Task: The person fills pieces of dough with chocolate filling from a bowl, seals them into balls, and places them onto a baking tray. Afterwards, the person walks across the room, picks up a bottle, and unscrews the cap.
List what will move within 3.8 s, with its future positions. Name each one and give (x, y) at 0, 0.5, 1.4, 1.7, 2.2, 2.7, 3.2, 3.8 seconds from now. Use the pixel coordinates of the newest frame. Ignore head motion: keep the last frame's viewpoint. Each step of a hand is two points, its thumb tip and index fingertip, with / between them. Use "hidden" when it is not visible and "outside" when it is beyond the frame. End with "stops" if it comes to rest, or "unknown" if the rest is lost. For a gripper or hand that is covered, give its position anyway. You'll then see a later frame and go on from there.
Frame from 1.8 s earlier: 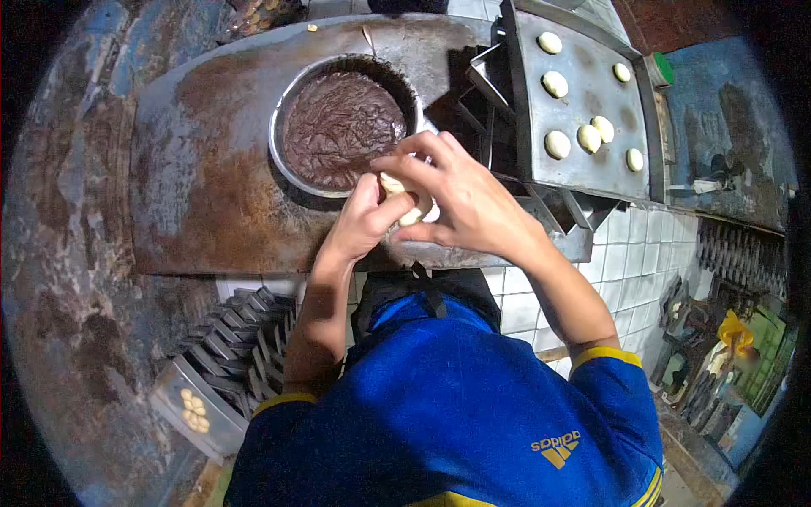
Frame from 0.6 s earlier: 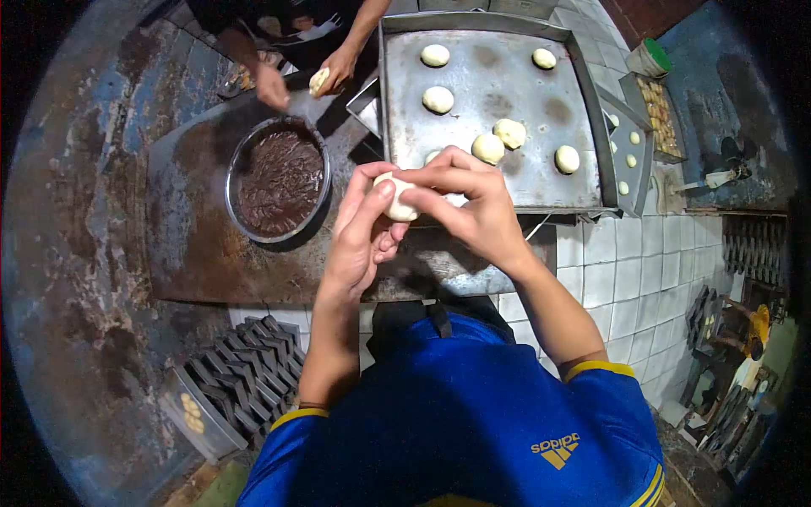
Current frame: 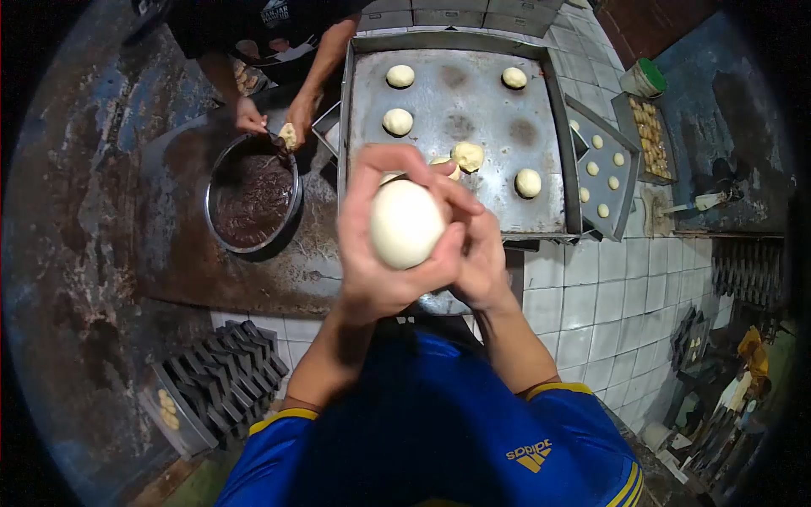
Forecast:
pale dough ball: (405, 224) (443, 206) (518, 134) stops
pale dough ball: (468, 156) (468, 156) (468, 156) (460, 155) (437, 181) (233, 227) (219, 266) (193, 268)
metal spoon: hidden hidden hidden hidden (309, 260) (309, 258) (309, 257) (252, 225)
left hand: (463, 239)/(427, 170) (465, 212)/(445, 167) (438, 194)/(429, 171) (464, 194)/(459, 188) (410, 136)/(436, 169) (188, 198)/(219, 201) (219, 276)/(210, 257) (193, 269)/(190, 262)
right hand: (430, 247)/(419, 200) (442, 234)/(443, 176) (501, 122)/(512, 96) (465, 163)/(460, 141) (427, 197)/(432, 173) (206, 194)/(215, 203) (305, 257)/(317, 250) (252, 228)/(256, 226)

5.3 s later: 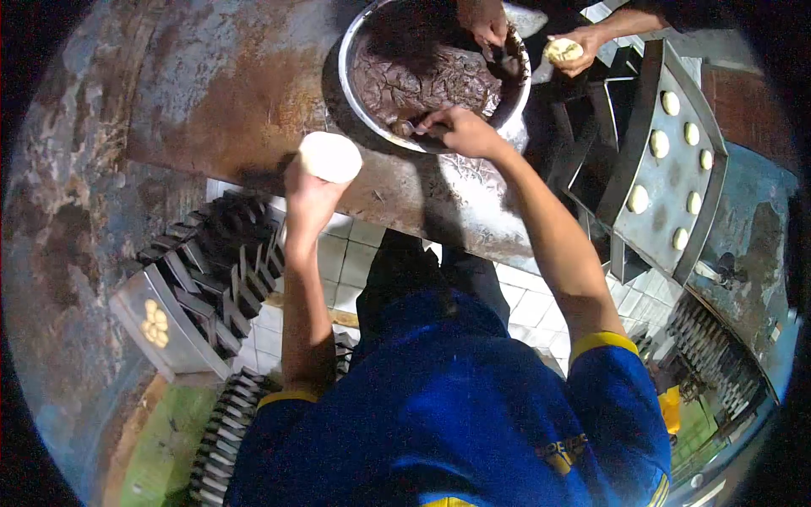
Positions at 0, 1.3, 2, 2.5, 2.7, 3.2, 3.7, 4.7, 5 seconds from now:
pale dough ball: (329, 157) (517, 256) (581, 292) (645, 296) (693, 285) (733, 329) (704, 264) (684, 238) (684, 238)
metal spoon: (409, 128) (477, 225) stops
left hand: (358, 166)/(338, 149) (514, 280)/(520, 240) (570, 290)/(584, 245) (648, 289)/(650, 249) (702, 302)/(709, 263) (735, 349)/(760, 323) (698, 266)/(710, 241) (678, 256)/(685, 235) (660, 314)/(660, 301)
right hand: (431, 133)/(423, 127) (531, 286)/(537, 248) (585, 318)/(609, 286) (653, 312)/(674, 285) (693, 304)/(689, 265) (724, 343)/(725, 314) (710, 286)/(721, 262) (711, 226)/(694, 196) (731, 343)/(726, 331)

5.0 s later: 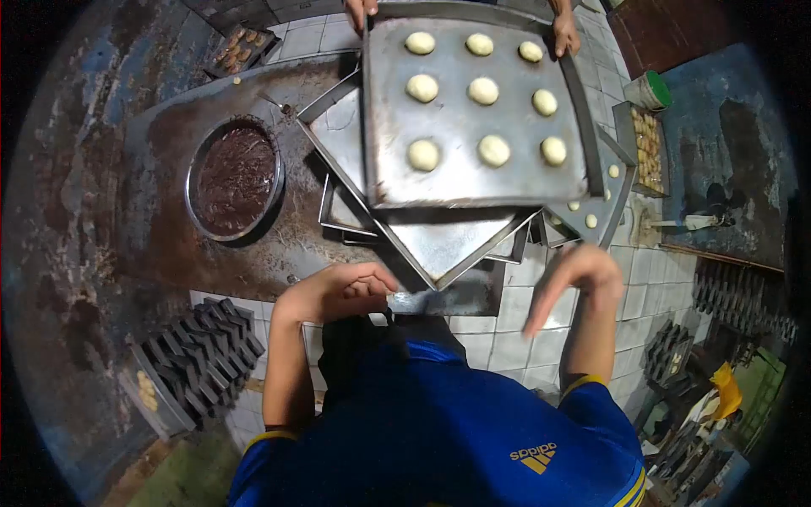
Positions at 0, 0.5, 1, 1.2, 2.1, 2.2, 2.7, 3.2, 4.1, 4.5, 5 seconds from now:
pale dough ball: hidden (468, 190) (453, 211) (393, 219) (138, 253) (145, 264) (189, 262) (169, 260) (164, 255) (172, 250) (169, 278)
metal spoon: (294, 279) (294, 279) (294, 279) (294, 279) (294, 279) (294, 279) (297, 277) (217, 222) (167, 248) (222, 254) (263, 264)
left hand: (382, 306)/(391, 289) (400, 254)/(416, 240) (439, 191)/(450, 168) (373, 177)/(409, 198) (119, 227)/(139, 227) (157, 238)/(168, 223) (196, 265)/(193, 255) (177, 260)/(173, 254) (174, 253)/(171, 245) (181, 249)/(179, 241) (189, 290)/(191, 267)
right hand: (601, 301)/(539, 284) (483, 223)/(485, 197) (462, 220)/(460, 210) (398, 244)/(394, 218) (126, 231)/(137, 238) (117, 255)/(128, 257) (305, 278)/(305, 271) (227, 225)/(222, 215) (171, 253)/(161, 247) (224, 274)/(212, 260) (165, 305)/(154, 260)

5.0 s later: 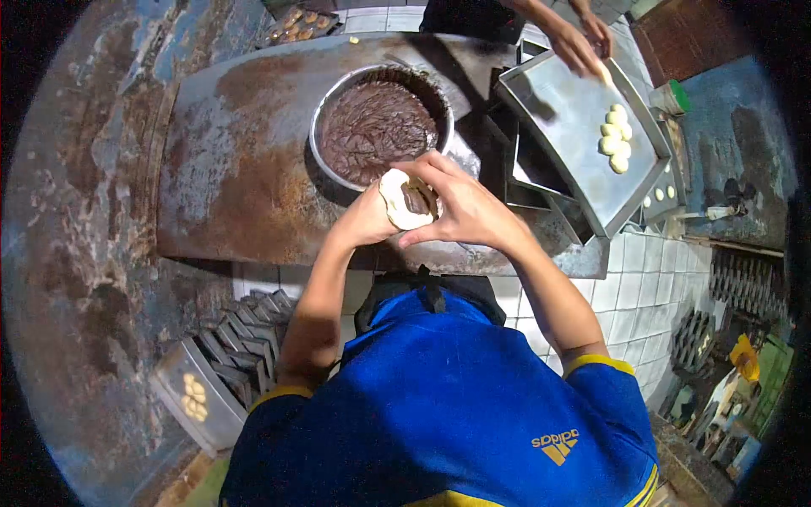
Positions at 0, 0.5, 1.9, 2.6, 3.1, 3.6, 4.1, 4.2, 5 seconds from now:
pale dough ball: (408, 199) (406, 180) (606, 180) (625, 167) (619, 189) (587, 187) (592, 184) stops
pale dough ball: (618, 164) (618, 164) (618, 164) (618, 164) (618, 164) (618, 164) (618, 164) (618, 164) (595, 175)
metal spoon: (431, 220) (461, 234) stops
left hand: (426, 221)/(426, 193) (418, 196)/(421, 177) (661, 193)/(663, 169) (645, 172)/(643, 138) (620, 190)/(620, 166) (599, 174)/(607, 148) (595, 173)/(601, 149) (595, 172)/(602, 150) (609, 141)/(618, 159)
right hand: (407, 234)/(401, 166) (419, 195)/(425, 138) (621, 189)/(612, 148) (663, 198)/(659, 181) (628, 192)/(624, 176) (586, 191)/(595, 160) (586, 178)/(586, 156) (616, 164)/(604, 157) (617, 179)/(613, 168)

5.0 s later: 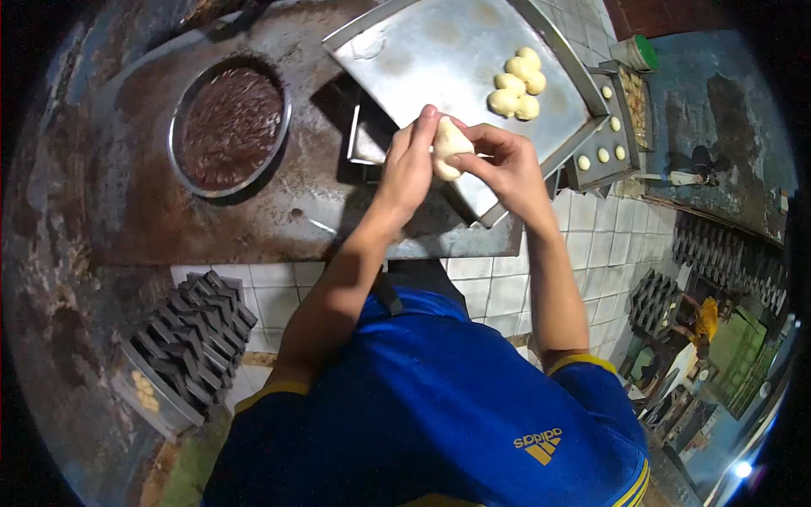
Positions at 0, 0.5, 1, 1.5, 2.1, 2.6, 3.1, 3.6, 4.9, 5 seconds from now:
pale dough ball: (450, 148) (247, 176) (202, 222) (199, 234) (164, 239) (164, 237) (161, 227) (150, 229) (175, 242) (176, 236)
metal spoon: (313, 222) (313, 222) (300, 225) (287, 227) (202, 167) (194, 170) (157, 207) (167, 231) (310, 219) (310, 219)
left hand: (428, 107)/(461, 129) (154, 170)/(199, 181) (198, 231)/(187, 197) (195, 239)/(186, 223) (166, 241)/(156, 231) (165, 240)/(154, 231) (163, 232)/(152, 223) (153, 240)/(146, 229) (150, 248)/(160, 217) (151, 245)/(165, 215)
right hand: (454, 160)/(453, 143) (197, 149)/(209, 163) (132, 205)/(164, 204) (297, 238)/(294, 223) (208, 181)/(207, 174) (207, 173)/(201, 162) (162, 209)/(161, 205) (187, 249)/(158, 242) (163, 287)/(119, 238) (158, 285)/(133, 242)

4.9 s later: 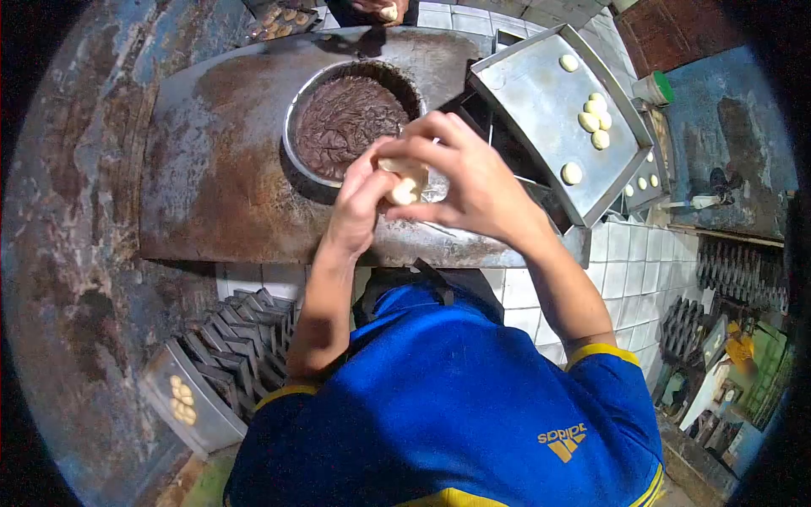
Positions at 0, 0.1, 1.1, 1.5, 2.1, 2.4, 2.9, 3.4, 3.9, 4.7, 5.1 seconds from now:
pale dough ball: (404, 181) (413, 174) (621, 160) (646, 201) (568, 134) (542, 136) (540, 134) (547, 133) stops
pale dough ball: (601, 139) (601, 139) (601, 139) (601, 139) (601, 139) (601, 139) (601, 139) (599, 136) (541, 142) (363, 190) (329, 215)
metal spoon: (437, 228) (437, 228) (437, 228) (437, 228) (437, 228) (437, 228) (437, 228) (437, 228) (437, 228) (437, 228) (409, 222)
left hand: (393, 173)/(410, 147) (399, 168)/(417, 147) (679, 169)/(674, 142) (700, 198)/(696, 147) (584, 153)/(571, 105) (532, 153)/(509, 114) (564, 161)/(550, 121) (563, 149)/(550, 118) (529, 98)/(537, 128) (387, 180)/(379, 156) (339, 213)/(333, 202)
right hand: (406, 213)/(389, 139) (424, 201)/(416, 147) (639, 160)/(629, 135) (646, 193)/(628, 173) (580, 138)/(574, 123) (542, 143)/(542, 112) (545, 127)/(540, 106) (601, 135)/(605, 139) (553, 158)/(548, 137) (336, 154)/(355, 155) (428, 228)/(426, 222)

